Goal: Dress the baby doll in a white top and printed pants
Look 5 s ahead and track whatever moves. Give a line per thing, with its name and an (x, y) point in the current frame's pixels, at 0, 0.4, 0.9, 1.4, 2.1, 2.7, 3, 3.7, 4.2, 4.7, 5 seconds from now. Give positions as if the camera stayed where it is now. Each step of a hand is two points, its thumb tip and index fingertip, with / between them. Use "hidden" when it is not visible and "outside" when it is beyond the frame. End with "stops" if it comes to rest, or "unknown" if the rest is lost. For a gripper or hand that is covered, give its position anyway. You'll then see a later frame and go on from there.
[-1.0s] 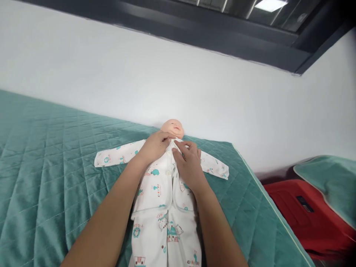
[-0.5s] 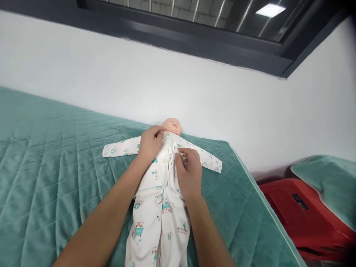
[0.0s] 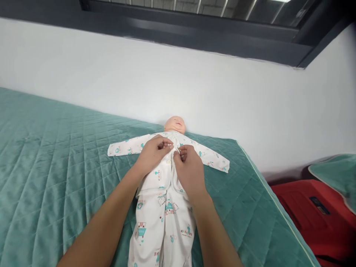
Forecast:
left hand: (171, 146)/(173, 145) (173, 144)/(174, 145) (173, 147)/(175, 146) (172, 147)/(173, 147) (172, 148)/(173, 147) (172, 147)/(175, 145) (173, 149)/(174, 144) (170, 151)/(172, 145) (168, 150)/(168, 150) (169, 167)/(167, 165) (168, 167)/(165, 166)
right hand: (176, 152)/(179, 151) (178, 150)/(178, 149) (179, 150)/(178, 148) (175, 153)/(175, 148) (171, 156)/(174, 149) (171, 157)/(172, 151) (172, 158)/(171, 151) (172, 158)/(169, 146) (172, 157)/(174, 146) (173, 172)/(174, 174) (172, 176)/(173, 175)

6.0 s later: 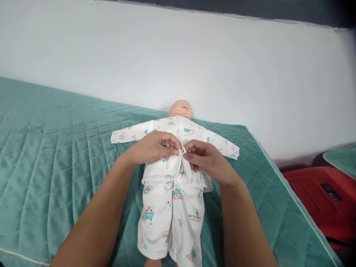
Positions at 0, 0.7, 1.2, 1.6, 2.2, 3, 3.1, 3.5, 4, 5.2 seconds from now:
left hand: (181, 153)/(180, 153) (181, 151)/(178, 152) (176, 153)/(178, 155) (170, 152)/(176, 147) (174, 157)/(176, 149) (176, 135)/(179, 137) (175, 131)/(180, 129) (177, 134)/(183, 129) (174, 137)/(181, 134) (178, 133)/(185, 128)
right hand: (184, 153)/(186, 156) (185, 147)/(184, 157) (185, 145)/(185, 151) (185, 145)/(184, 150) (200, 135)/(199, 134) (182, 142)/(187, 125) stops

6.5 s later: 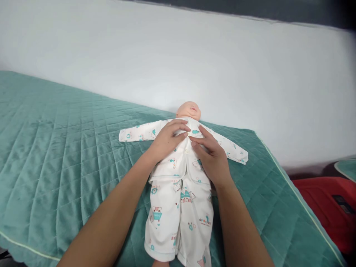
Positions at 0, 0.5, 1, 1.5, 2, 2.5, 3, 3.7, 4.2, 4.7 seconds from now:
left hand: (186, 134)/(191, 132) (185, 130)/(186, 133) (187, 132)/(188, 136) (164, 125)/(164, 120) (132, 140)/(130, 126) (119, 138)/(125, 127) (120, 164)/(125, 149) (144, 240)/(143, 237) (142, 246)/(144, 252) outside
right hand: (194, 143)/(190, 137) (192, 144)/(187, 136) (192, 144)/(186, 136) (209, 139)/(210, 131) (236, 159)/(244, 151) (239, 162)/(248, 156) (238, 190)/(246, 178) outside/(175, 255) (180, 254)/(174, 254) outside

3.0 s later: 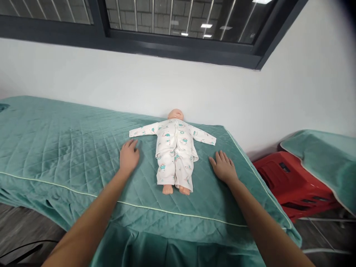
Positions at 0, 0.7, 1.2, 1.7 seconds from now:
left hand: (137, 150)/(138, 142) (158, 183)/(157, 182) (158, 184)/(159, 186) (167, 195)/(168, 184)
right hand: (211, 158)/(217, 153) (177, 187)/(176, 179) (178, 182)/(175, 180) (189, 191)/(188, 179)

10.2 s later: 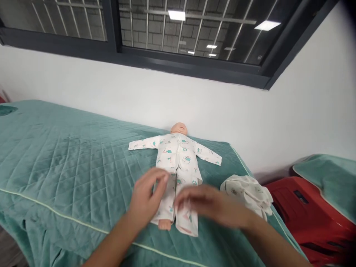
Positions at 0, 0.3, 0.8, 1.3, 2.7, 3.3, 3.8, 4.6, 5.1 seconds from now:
left hand: (166, 178)/(172, 180) (176, 134)/(177, 132) (178, 134)/(182, 133) (178, 134)/(182, 134) (177, 134)/(182, 134) (181, 135)/(183, 140) (179, 141)/(183, 143) (181, 143)/(181, 143) (180, 144)/(177, 150)

